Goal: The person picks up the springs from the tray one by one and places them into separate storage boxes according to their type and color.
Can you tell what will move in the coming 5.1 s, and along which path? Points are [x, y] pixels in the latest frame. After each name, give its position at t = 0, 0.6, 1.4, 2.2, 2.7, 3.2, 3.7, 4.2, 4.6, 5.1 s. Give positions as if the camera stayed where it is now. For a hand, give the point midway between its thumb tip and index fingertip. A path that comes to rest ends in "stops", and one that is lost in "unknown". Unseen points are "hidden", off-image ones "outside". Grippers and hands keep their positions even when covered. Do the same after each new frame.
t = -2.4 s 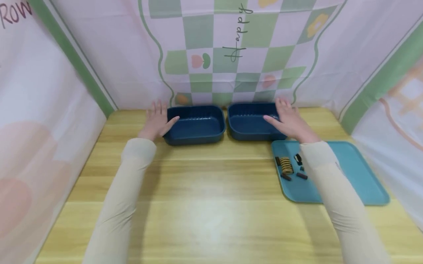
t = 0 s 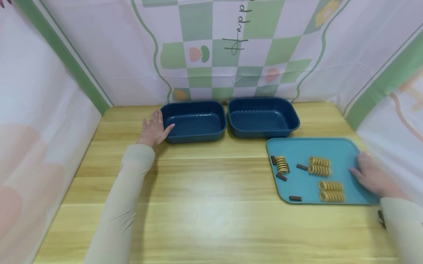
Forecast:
teal tray: [321, 170] [303, 171] [281, 173] [248, 176] [235, 175] stops
large yellow spring: [320, 161] [302, 162] [279, 164] [246, 167] [234, 166] [230, 166] [229, 168] [228, 169] [229, 166] [235, 143]
large yellow spring: [319, 171] [302, 172] [278, 174] [245, 176] [232, 176] [227, 175] [227, 171] stops
large yellow spring: [330, 186] [313, 187] [289, 189] [253, 191] [239, 191] [234, 191] stops
large yellow spring: [332, 197] [314, 197] [289, 200] [253, 202] [238, 202] [233, 202] stops
large yellow spring: [282, 164] [265, 167] [242, 170] [208, 173] [196, 172] [192, 171] stops
right hand: [364, 159] [346, 158] [322, 160] [290, 161] [279, 162] [270, 160] [236, 161] [235, 164] [237, 165] [241, 145]

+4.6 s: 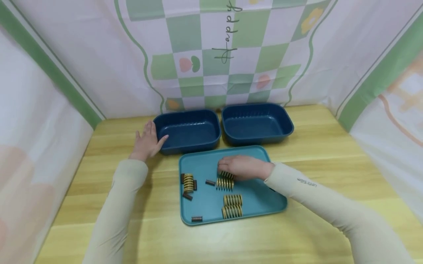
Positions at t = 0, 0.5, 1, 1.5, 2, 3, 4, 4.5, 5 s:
large yellow spring: [226, 175] [231, 151] [236, 134] [238, 123] [236, 122] [228, 128] stops
large yellow spring: [225, 185] [225, 185] [225, 185] [225, 185] [225, 185] [225, 185] [225, 185] [224, 175] [226, 174]
right hand: [234, 173] [237, 153] [243, 134] [246, 122] [241, 123] [238, 125] [231, 178] stops

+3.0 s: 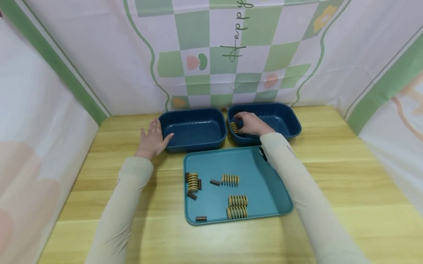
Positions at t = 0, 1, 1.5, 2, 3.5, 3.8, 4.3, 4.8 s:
large yellow spring: [231, 180] [231, 180] [230, 176] [233, 175] [242, 132] [246, 121] [242, 125] [240, 127]
right hand: [244, 125] [237, 179] [238, 177] [240, 179] [249, 130] [252, 122] [248, 127] [246, 128]

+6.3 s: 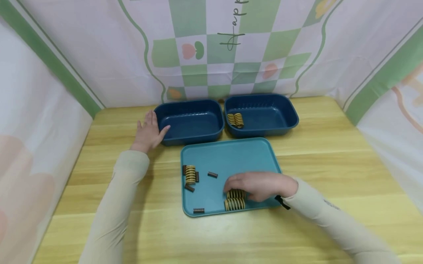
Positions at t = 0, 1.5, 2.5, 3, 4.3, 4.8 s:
large yellow spring: [236, 194] [234, 189] [235, 178] [245, 139] [247, 117] [246, 119]
right hand: [245, 192] [241, 190] [240, 180] [249, 140] [256, 116] [252, 109]

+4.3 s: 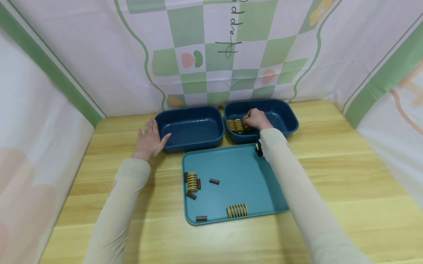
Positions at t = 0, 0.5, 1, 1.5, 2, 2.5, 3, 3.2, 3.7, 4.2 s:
large yellow spring: [237, 210] [237, 210] [237, 210] [237, 210] [235, 213] [234, 212] [233, 213] [233, 210] [237, 176] [246, 136]
right hand: [256, 122] [251, 115] [240, 138] [237, 203] [237, 213] [237, 212] [237, 213] [236, 210] [238, 178] [249, 134]

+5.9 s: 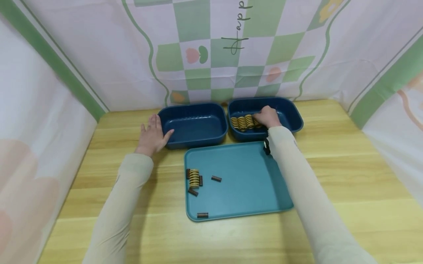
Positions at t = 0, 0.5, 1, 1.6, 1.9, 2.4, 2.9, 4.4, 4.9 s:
large yellow spring: [194, 178] [194, 178] [194, 178] [194, 178] [193, 178] [194, 178] [197, 163] [265, 121] [264, 120]
right hand: [267, 117] [257, 107] [221, 132] [200, 176] [200, 179] [200, 179] [203, 165] [273, 120] [277, 108]

